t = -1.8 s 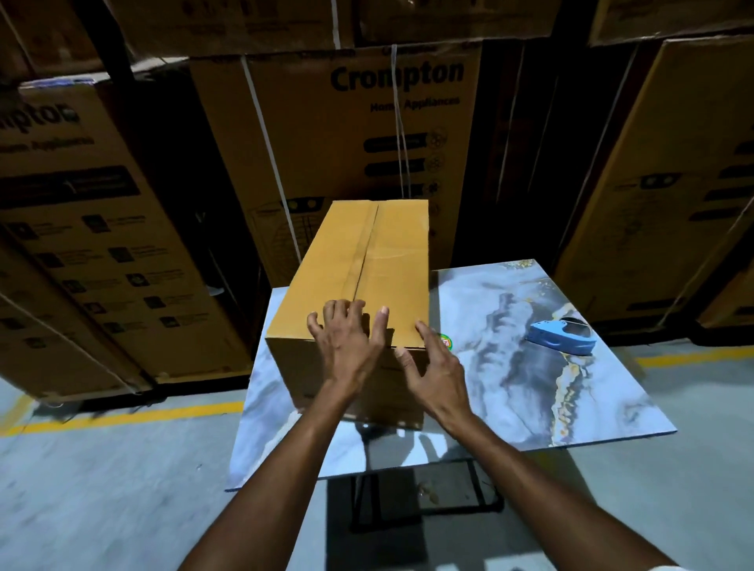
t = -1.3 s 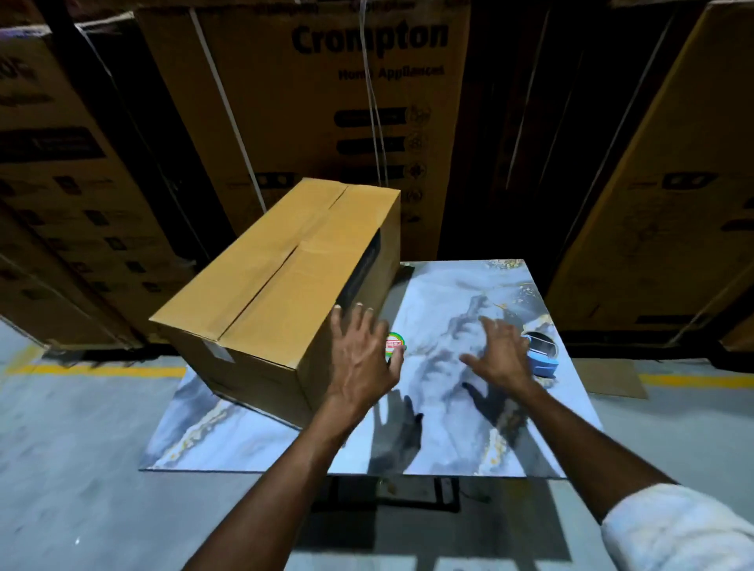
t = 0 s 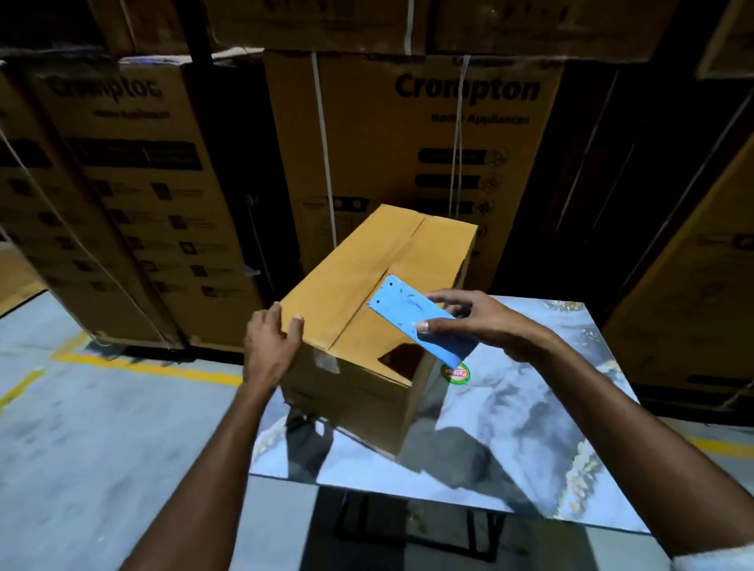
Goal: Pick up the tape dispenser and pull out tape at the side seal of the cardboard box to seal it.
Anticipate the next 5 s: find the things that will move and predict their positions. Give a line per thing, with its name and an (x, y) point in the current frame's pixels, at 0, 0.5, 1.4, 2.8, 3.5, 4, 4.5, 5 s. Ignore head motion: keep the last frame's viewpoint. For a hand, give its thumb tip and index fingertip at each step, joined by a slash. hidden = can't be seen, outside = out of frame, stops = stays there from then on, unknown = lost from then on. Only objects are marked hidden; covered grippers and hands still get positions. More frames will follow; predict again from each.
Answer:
brown cardboard box: (379, 318) (408, 328) stops
blue tape dispenser: (421, 320) (400, 340) (389, 333) (376, 351) (367, 356) (361, 360) (483, 368) (558, 395)
left hand: (296, 319)/(275, 316) (314, 313)/(343, 333) (332, 316)/(333, 328) (293, 351)/(290, 367) (292, 353)/(295, 363) (307, 342)/(310, 359) (310, 346)/(312, 361) (313, 344)/(311, 356)
right hand: (420, 324)/(418, 299) (376, 345)/(381, 325) (370, 329)/(376, 310) (369, 368)/(359, 349) (360, 365)/(349, 344) (350, 374)/(344, 356) (508, 387)/(473, 361) (596, 422)/(558, 398)

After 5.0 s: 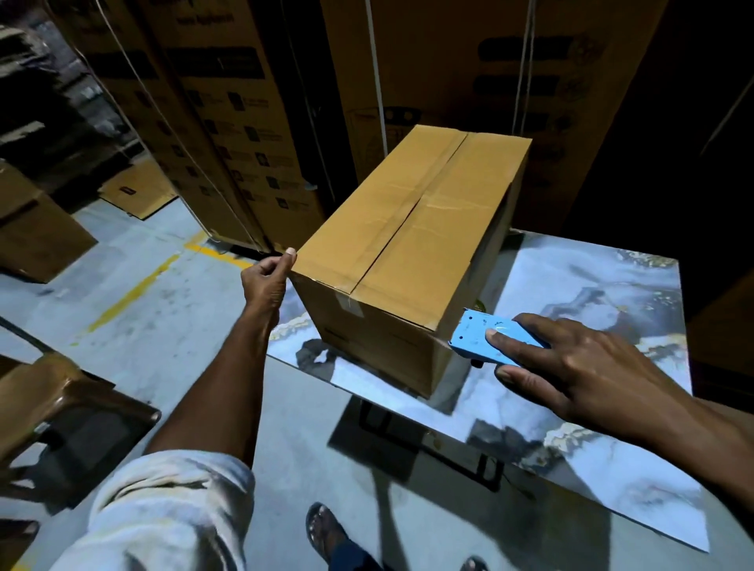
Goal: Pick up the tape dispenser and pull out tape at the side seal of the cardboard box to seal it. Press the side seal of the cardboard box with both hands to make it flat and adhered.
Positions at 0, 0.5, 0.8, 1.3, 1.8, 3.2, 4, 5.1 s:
blue tape dispenser: (495, 339) (482, 357) (481, 356) (510, 376) (451, 353) (524, 397) stops
left hand: (294, 252)/(294, 262) (293, 251)/(293, 261) (294, 251)/(294, 262) (293, 249)/(293, 258) (291, 249)/(292, 262) (293, 251)/(291, 277) (293, 263)/(306, 258) (299, 284)/(301, 269)
right hand: (510, 372)/(493, 342) (489, 384)/(480, 359) (486, 379)/(478, 357) (512, 408)/(506, 369) (448, 363)/(473, 364) (366, 306)/(377, 280) (316, 281)/(329, 261) (416, 346)/(422, 318)

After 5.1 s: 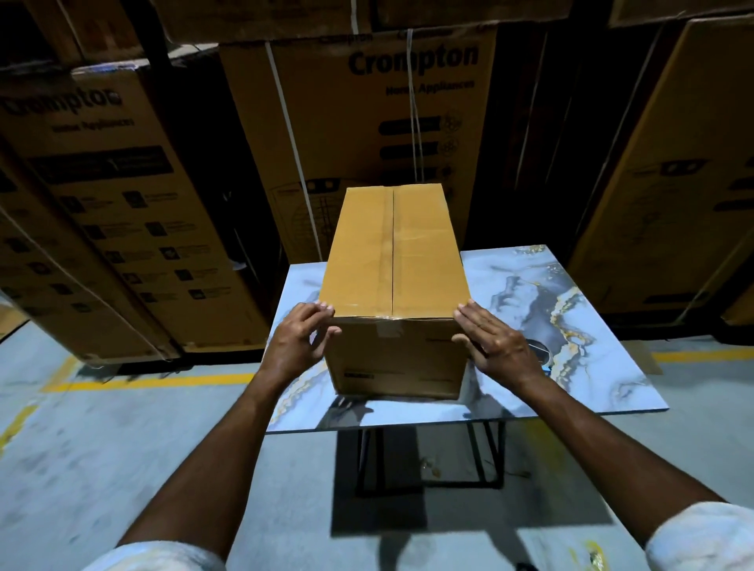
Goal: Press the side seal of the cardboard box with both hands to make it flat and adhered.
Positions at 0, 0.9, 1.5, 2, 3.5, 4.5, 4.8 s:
left hand: (333, 327)/(330, 313) (387, 334)/(390, 306) (468, 317)/(455, 320) (460, 321)/(454, 317) (289, 316)/(292, 314) (351, 345)/(325, 332) (318, 351)/(317, 335)
right hand: (461, 336)/(458, 311) (474, 327)/(475, 309) (471, 332)/(473, 329) (477, 346)/(478, 327) (350, 332)/(352, 306) (359, 342)/(358, 309) (365, 351)/(357, 310)

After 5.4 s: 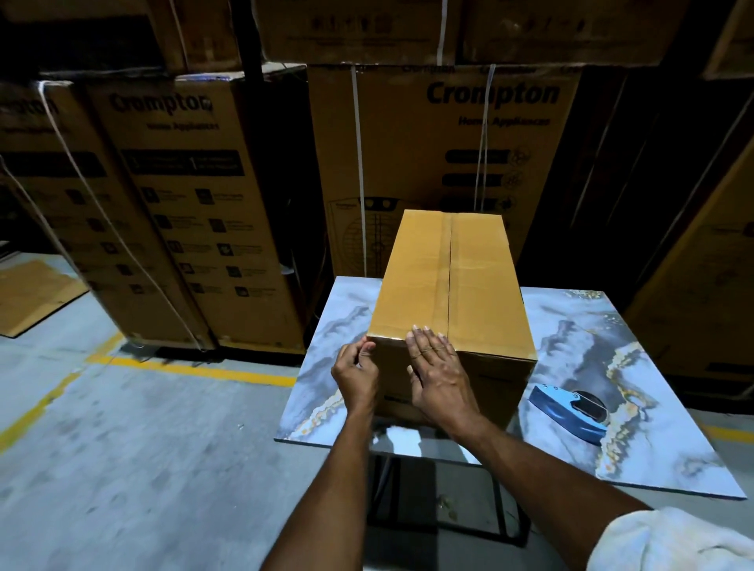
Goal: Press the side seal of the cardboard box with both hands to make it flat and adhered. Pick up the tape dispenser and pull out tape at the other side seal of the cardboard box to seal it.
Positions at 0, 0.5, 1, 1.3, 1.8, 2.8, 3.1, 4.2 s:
brown cardboard box: (449, 316) (449, 316) (446, 317) (428, 319) (382, 308) (388, 318) (371, 330) (417, 304)
blue tape dispenser: (569, 413) (569, 413) (569, 413) (569, 413) (569, 413) (569, 413) (569, 413) (544, 220)
left hand: (363, 349)/(368, 343) (380, 320)/(373, 313) (375, 328)/(376, 316) (375, 318)/(376, 313) (418, 322)/(405, 322) (402, 302)/(382, 321) (463, 304)/(433, 313) (499, 218)/(504, 231)
right hand: (412, 374)/(412, 333) (426, 364)/(409, 336) (521, 368)/(521, 339) (503, 347)/(496, 355) (453, 312)/(447, 294) (507, 281)/(513, 280) (539, 341)/(553, 316) (546, 223)/(541, 221)

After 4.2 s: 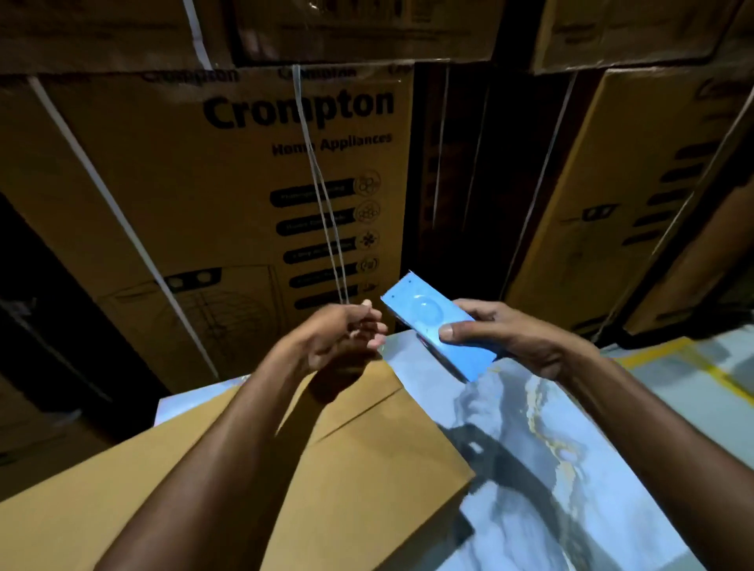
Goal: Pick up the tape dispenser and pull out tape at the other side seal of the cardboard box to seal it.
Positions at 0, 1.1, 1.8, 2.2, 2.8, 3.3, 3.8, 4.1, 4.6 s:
blue tape dispenser: (438, 326) (380, 350) (388, 359) (379, 367) (385, 357) (389, 346) (371, 320) (367, 318) (374, 343)
left hand: (369, 306)/(382, 322) (352, 337)/(368, 335) (343, 318)/(339, 308) (352, 349)/(361, 341) (363, 333)/(367, 331) (354, 338)/(370, 325) (343, 315)/(352, 302) (343, 305)/(338, 286) (340, 319)/(332, 303)
right hand: (444, 336)/(433, 323) (390, 370)/(381, 327) (394, 367)/(389, 344) (388, 381)/(383, 344) (392, 360)/(388, 339) (401, 340)/(394, 315) (367, 332)/(373, 312) (360, 325)/(368, 295) (364, 342)/(373, 317)

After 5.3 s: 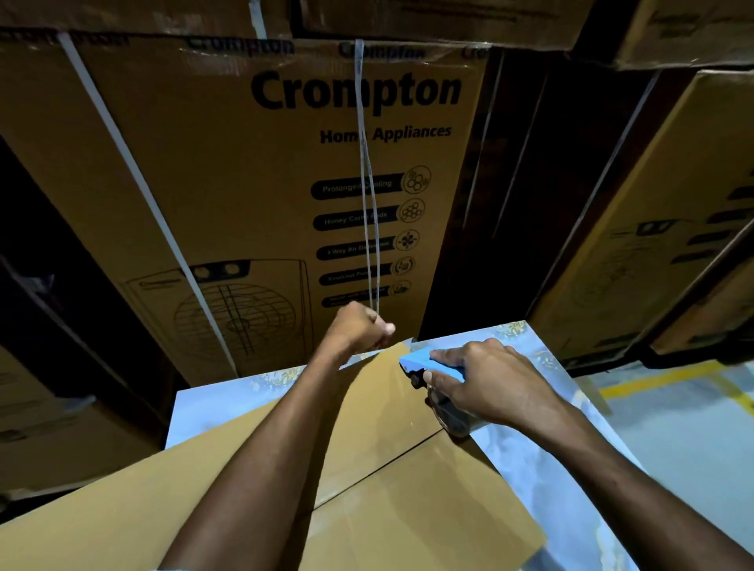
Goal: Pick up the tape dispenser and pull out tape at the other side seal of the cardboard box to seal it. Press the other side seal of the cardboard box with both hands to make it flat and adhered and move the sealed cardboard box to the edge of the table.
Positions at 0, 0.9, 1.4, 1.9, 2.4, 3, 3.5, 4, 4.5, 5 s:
blue tape dispenser: (436, 377) (575, 533) outside outside outside (587, 551) stops
left hand: (388, 331)/(385, 341) (411, 341)/(403, 360) (406, 337)/(391, 351) (401, 335)/(390, 354) (411, 349)/(396, 346) (557, 553)/(473, 491) (444, 426)/(442, 403) (397, 355)/(411, 357) (407, 342)/(406, 359) (411, 336)/(388, 354)
right hand: (424, 364)/(431, 339) outside/(570, 489) outside outside outside (582, 552)/(560, 534) (499, 499)/(496, 446) (425, 380)/(422, 377) (557, 544)/(530, 524) (518, 566)/(511, 518)

